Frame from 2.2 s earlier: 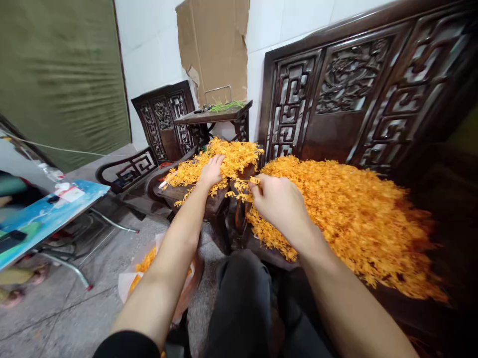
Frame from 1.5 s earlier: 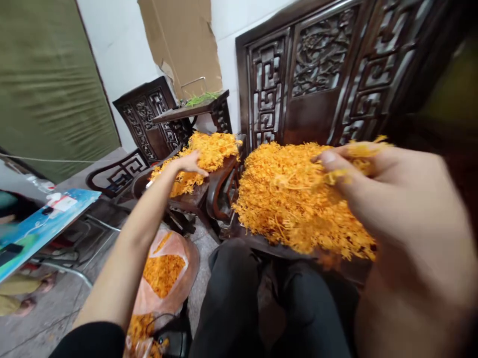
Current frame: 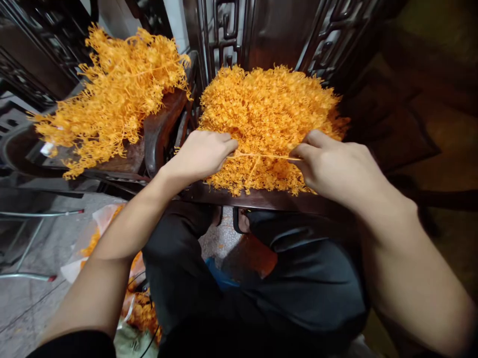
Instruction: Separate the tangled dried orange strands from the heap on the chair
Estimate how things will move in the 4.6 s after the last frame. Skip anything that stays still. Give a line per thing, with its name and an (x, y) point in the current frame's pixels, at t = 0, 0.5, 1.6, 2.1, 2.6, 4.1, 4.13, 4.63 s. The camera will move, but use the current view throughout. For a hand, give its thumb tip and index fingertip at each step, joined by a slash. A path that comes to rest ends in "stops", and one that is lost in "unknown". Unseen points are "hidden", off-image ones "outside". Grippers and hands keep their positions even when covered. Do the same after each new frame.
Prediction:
orange branching sprig: (258, 157) (254, 161) (266, 168) (316, 155) (380, 138) (258, 167) (260, 169) (251, 159)
left hand: (231, 153)/(230, 157) (225, 160)/(215, 162) (268, 142)/(264, 149) unknown
right hand: (294, 160)/(297, 163) (283, 167)/(305, 173) unknown

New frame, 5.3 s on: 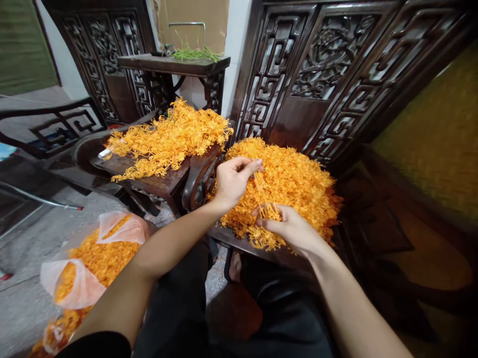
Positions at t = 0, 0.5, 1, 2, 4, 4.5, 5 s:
orange branching sprig: (263, 204) (261, 204) (271, 221) (264, 196) (260, 171) (270, 167) (250, 150)
left hand: (264, 159)/(260, 169) (256, 160)/(253, 169) (258, 209)/(285, 200) (266, 195)/(259, 203) (282, 180)/(263, 176) (276, 182)/(271, 171) (259, 167)/(254, 163)

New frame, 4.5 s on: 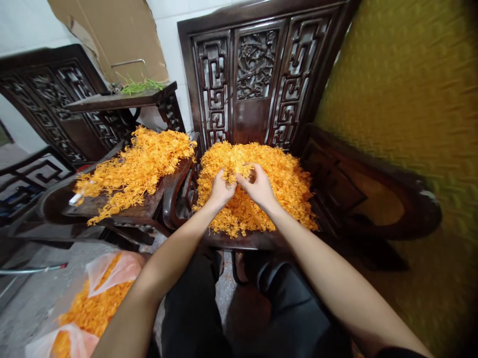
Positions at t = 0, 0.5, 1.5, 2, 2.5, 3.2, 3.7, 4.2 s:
orange branching sprig: (235, 169) (212, 159) (223, 176) (219, 176) (219, 176) (222, 193) (231, 192) (223, 204)
left hand: (243, 180)/(236, 172) (225, 171)/(220, 169) (241, 180)/(238, 186) (243, 180)/(235, 185) (238, 177)/(237, 187) (243, 195)/(229, 203) (235, 204)/(226, 213) (242, 207)/(219, 219)
right hand: (238, 174)/(243, 166) (270, 163)/(273, 169) (238, 178)/(239, 176) (253, 163)/(258, 169) (236, 172)/(238, 175) (309, 250)/(312, 238) (234, 184)/(231, 185) (274, 165)/(276, 167)

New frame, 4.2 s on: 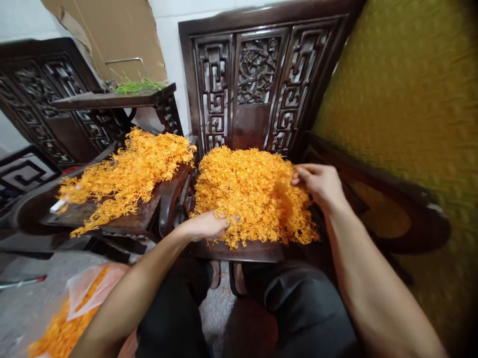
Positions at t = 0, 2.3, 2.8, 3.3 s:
orange branching sprig: (226, 214) (220, 189) (223, 187) (240, 183)
left hand: (248, 218)/(221, 231) (230, 193)/(222, 209) (241, 191)/(228, 208) (260, 188)/(241, 208)
right hand: (279, 172)/(281, 175) (270, 177)/(266, 173) (289, 163)/(283, 171) unknown

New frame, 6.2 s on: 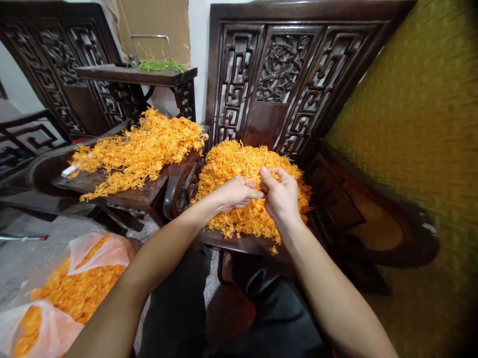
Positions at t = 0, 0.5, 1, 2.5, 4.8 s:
orange branching sprig: (250, 186) (242, 182) (240, 178) (237, 184) (240, 200)
left hand: (269, 197)/(250, 190) (252, 195)/(239, 191) (240, 196)/(235, 197) (234, 192)/(237, 191) unknown
right hand: (266, 164)/(272, 173) (252, 176)/(253, 173) (265, 163)/(252, 163) (242, 187)/(240, 185) (238, 199)/(236, 199)

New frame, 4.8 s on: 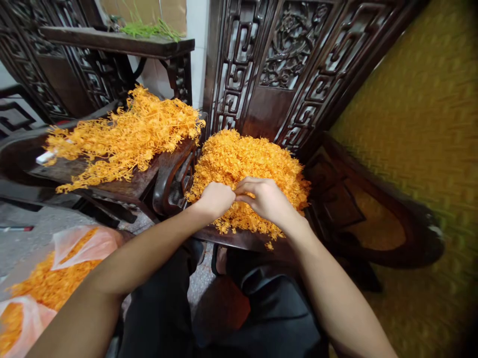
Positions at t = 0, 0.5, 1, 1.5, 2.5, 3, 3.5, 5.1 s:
orange branching sprig: (237, 196) (238, 195) (250, 194) (255, 188) (432, 290) (324, 323) hidden hidden
right hand: (235, 195)/(232, 195) (282, 161)/(289, 162) (259, 161)/(258, 153) (264, 163)/(266, 161) (398, 276)/(385, 262) (310, 333)/(317, 333) unknown

